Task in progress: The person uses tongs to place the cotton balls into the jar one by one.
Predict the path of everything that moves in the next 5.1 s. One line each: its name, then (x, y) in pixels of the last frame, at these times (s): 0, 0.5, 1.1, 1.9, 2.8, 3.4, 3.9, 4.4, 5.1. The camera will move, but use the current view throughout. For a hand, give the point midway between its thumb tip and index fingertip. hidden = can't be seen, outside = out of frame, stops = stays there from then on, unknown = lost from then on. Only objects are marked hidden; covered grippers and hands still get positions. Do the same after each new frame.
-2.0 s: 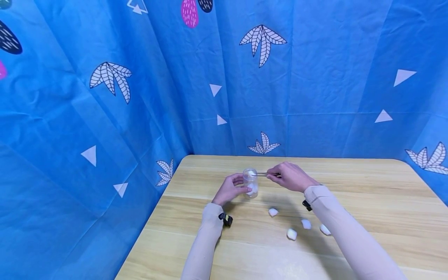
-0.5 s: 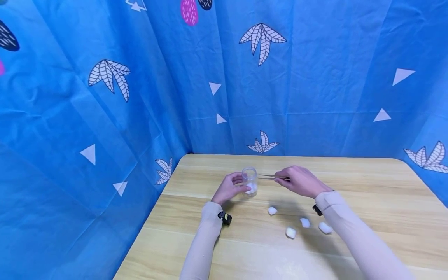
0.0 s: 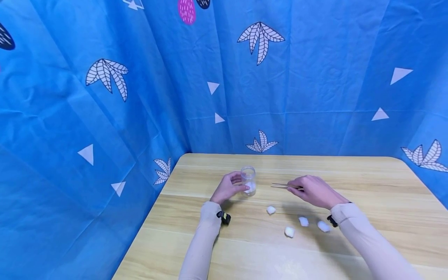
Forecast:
metal tweezers: (286, 186) (297, 196) (308, 204) (321, 218) (321, 224) (321, 224) (320, 224) (320, 223) (322, 216)
right hand: (286, 190) (297, 199) (308, 207) (319, 222) (319, 229) (319, 230) (317, 228) (318, 227) (320, 219)

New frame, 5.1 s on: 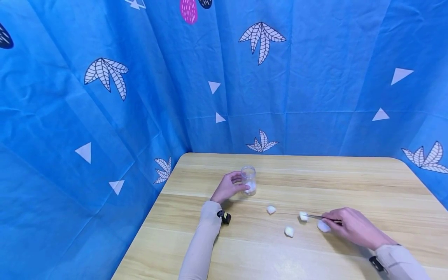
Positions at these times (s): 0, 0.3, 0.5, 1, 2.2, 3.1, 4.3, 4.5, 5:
metal tweezers: (323, 218) (321, 214) (319, 211) (314, 205) (304, 197) (292, 184) (275, 169) (271, 168) (265, 168)
white cotton ball: (303, 216) (302, 212) (301, 210) (296, 204) (287, 196) (276, 184) (260, 169) (257, 169) (252, 168)
right hand: (321, 220) (319, 216) (318, 214) (313, 208) (303, 200) (291, 188) (273, 173) (270, 172) (264, 171)

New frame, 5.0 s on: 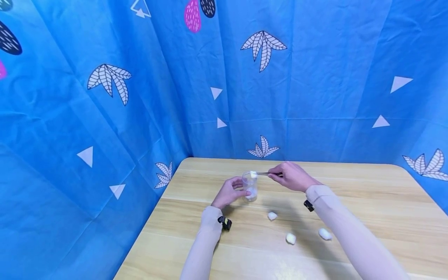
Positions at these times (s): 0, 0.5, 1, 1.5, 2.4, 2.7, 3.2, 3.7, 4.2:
metal tweezers: (267, 173) (265, 175) (264, 175) (264, 176) (263, 176) (265, 177) (274, 181) (281, 189) (286, 199)
white cotton ball: (253, 174) (251, 175) (250, 176) (250, 177) (251, 189) stops
right hand: (266, 177) (263, 179) (263, 180) (263, 181) (263, 182) (264, 181) (273, 184) (280, 194) (284, 203)

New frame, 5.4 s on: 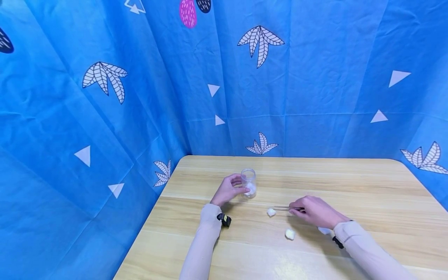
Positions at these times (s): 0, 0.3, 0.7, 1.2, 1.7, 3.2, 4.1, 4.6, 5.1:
metal tweezers: (288, 208) (288, 209) (287, 211) (286, 212) (285, 212) (289, 204) (286, 195) (283, 188) (280, 183)
white cotton ball: (271, 212) (271, 212) (271, 212) (269, 214) (269, 213) (272, 204) (269, 195) (266, 188) (263, 182)
right hand: (288, 215) (289, 217) (289, 218) (286, 218) (286, 218) (289, 208) (286, 199) (284, 192) (280, 186)

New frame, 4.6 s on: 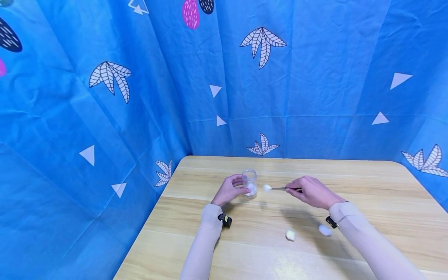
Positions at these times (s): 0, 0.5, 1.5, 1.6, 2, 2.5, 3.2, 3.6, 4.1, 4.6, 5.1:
metal tweezers: (284, 188) (281, 183) (273, 173) (273, 173) (270, 173) (268, 175) (267, 175) (267, 175) (269, 176) (273, 177) (282, 182)
white cotton ball: (267, 187) (264, 182) (257, 172) (256, 172) (254, 172) (251, 174) (250, 175) (252, 184) stops
right hand: (285, 192) (281, 186) (273, 177) (272, 177) (269, 176) (267, 177) (266, 179) (266, 179) (267, 178) (272, 180) (281, 186)

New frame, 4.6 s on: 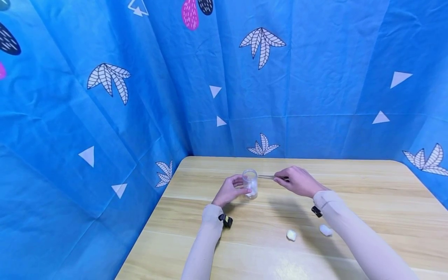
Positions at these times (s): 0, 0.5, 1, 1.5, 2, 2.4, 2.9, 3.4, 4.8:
metal tweezers: (273, 177) (282, 182) (292, 189) (304, 196) (319, 205) (329, 214) (341, 225) (345, 230) (342, 232)
right hand: (272, 181) (281, 186) (292, 193) (304, 199) (319, 210) (328, 217) (339, 229) (344, 237) (341, 236)

